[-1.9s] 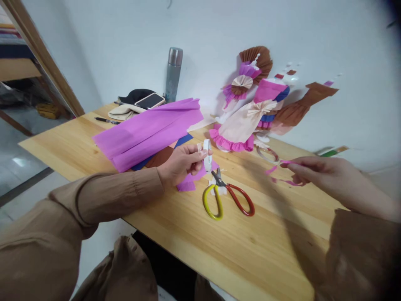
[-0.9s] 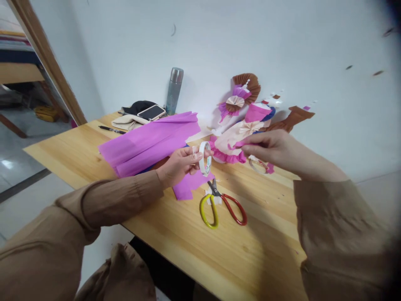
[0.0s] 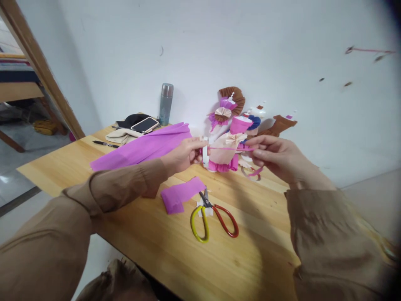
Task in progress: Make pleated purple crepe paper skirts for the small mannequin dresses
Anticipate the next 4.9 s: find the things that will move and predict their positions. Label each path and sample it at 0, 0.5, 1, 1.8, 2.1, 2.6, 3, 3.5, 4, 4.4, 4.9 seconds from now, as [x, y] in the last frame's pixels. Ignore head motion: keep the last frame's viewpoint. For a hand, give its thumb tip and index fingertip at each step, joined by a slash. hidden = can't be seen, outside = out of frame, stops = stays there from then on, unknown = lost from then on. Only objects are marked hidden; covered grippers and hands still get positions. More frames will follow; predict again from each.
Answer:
white double-sided tape roll: [206, 151] [214, 134] [206, 143] [207, 142] [204, 144] [192, 147] [205, 182] [216, 197] [223, 198] [231, 187] [237, 190]
thin pink crepe paper strip: [241, 150] [242, 132] [234, 140] hidden hidden hidden hidden hidden hidden hidden hidden
scissors with yellow and red handles: [211, 216] [211, 216] [211, 216] [211, 216] [211, 216] [211, 216] [238, 216] [238, 232] stops
white paper scraps: [205, 210] [205, 210] [205, 210] [205, 210] [205, 210] [205, 210] [232, 213] hidden hidden hidden [233, 216]
left hand: [209, 143]/[209, 147] [219, 124]/[215, 128] [212, 135]/[208, 139] [211, 140]/[209, 143] [208, 141]/[205, 144] [194, 142]/[190, 147] [211, 184]/[203, 189] [224, 205]/[215, 207] [219, 205]/[196, 208] [207, 214]/[192, 213] [206, 200]/[199, 205]
right hand: [248, 153]/[245, 146] [249, 133]/[254, 133] [239, 144]/[243, 142] [229, 153]/[232, 165] [229, 162]/[237, 173] [218, 195]/[221, 201] [259, 222]/[244, 218] [219, 205]/[218, 204] [216, 210]/[211, 211] [227, 204]/[222, 203] [232, 202]/[231, 205]

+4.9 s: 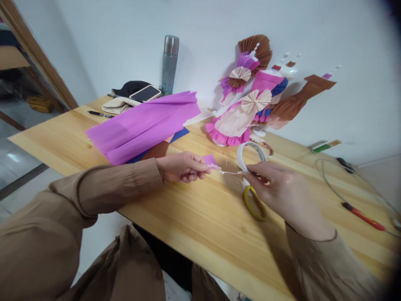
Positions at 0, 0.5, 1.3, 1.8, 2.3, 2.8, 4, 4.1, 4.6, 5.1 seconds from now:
white double-sided tape roll: [251, 160] [247, 163] [245, 162] [244, 161] [255, 159] hidden [237, 192] [237, 194] [236, 196] [230, 177]
left hand: [216, 169]/[208, 174] [212, 167]/[203, 174] [212, 189]/[220, 168] [217, 192]/[218, 190] [209, 174]/[217, 167] [202, 167]/[203, 167] [211, 183]/[209, 183] [213, 186]/[209, 185] [216, 195]/[224, 187] [221, 180]/[211, 181]

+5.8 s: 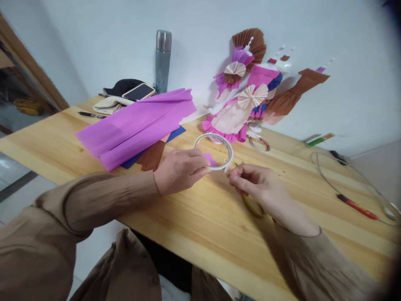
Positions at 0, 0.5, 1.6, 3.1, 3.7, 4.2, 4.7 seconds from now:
left hand: [209, 167]/[202, 171] [210, 169]/[203, 174] [210, 170]/[205, 177] [212, 168]/[209, 174] [213, 166]/[212, 173] [208, 158]/[208, 164] [209, 156]/[205, 162]
right hand: [227, 177]/[230, 183] [225, 171]/[224, 179] [237, 170]/[242, 178] [208, 186]/[209, 199] [205, 186]/[202, 192] [198, 192]/[193, 178] [208, 187]/[192, 174]

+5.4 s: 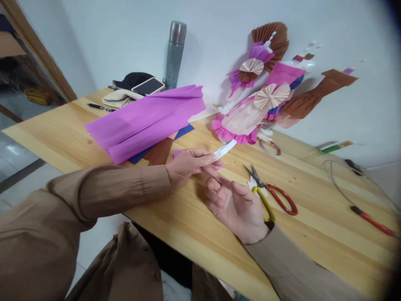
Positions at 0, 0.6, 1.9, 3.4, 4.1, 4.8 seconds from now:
white double-sided tape roll: [224, 150] [226, 163] [233, 174] [223, 188] stops
small purple crepe paper strip: [180, 154] [180, 154] [180, 154] [213, 158] [201, 158] [210, 157]
left hand: [219, 155]/[219, 163] [223, 169]/[220, 175] [226, 181]/[215, 183] [212, 148]/[195, 169] [195, 140]/[190, 146] [208, 155]/[187, 163]
right hand: [232, 180]/[207, 169] [243, 178]/[238, 162] [271, 160]/[240, 162] [235, 196]/[228, 201] [251, 159]/[243, 177] [239, 159]/[246, 183]

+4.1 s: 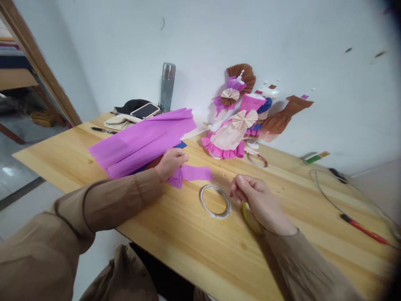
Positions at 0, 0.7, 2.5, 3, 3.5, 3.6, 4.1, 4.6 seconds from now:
small purple crepe paper strip: [191, 174] [198, 173] [204, 178] [205, 182] [210, 180] [216, 177] [216, 164] [219, 158]
left hand: [187, 157]/[183, 163] [199, 171]/[180, 179] [205, 182]/[202, 184] [207, 174]/[203, 183] [204, 180]/[197, 185] [203, 175]/[199, 181] [200, 155]/[190, 162] [196, 147]/[187, 155]
right hand: [233, 174]/[230, 191] [224, 173]/[233, 196] unknown

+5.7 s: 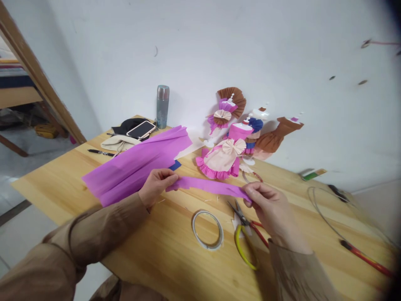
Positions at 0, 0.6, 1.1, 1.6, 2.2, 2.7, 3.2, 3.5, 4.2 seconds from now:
small purple crepe paper strip: [211, 186] [209, 189] [208, 189] [207, 190] [206, 189] [205, 190] [215, 172] [215, 168] [201, 197]
left hand: [182, 176]/[180, 179] [183, 183]/[181, 180] [182, 180]/[176, 187] [183, 177]/[176, 187] [179, 181]/[176, 185] [178, 184]/[176, 187] [189, 162]/[188, 164] [192, 157]/[192, 159] [178, 175]/[184, 176]
right hand: [246, 186]/[244, 190] [237, 191]/[239, 194] [238, 189]/[244, 198] [237, 187]/[243, 204] [235, 192]/[241, 201] [231, 192]/[239, 200] [238, 181]/[241, 185] [240, 177]/[242, 179] [225, 210]/[230, 216]

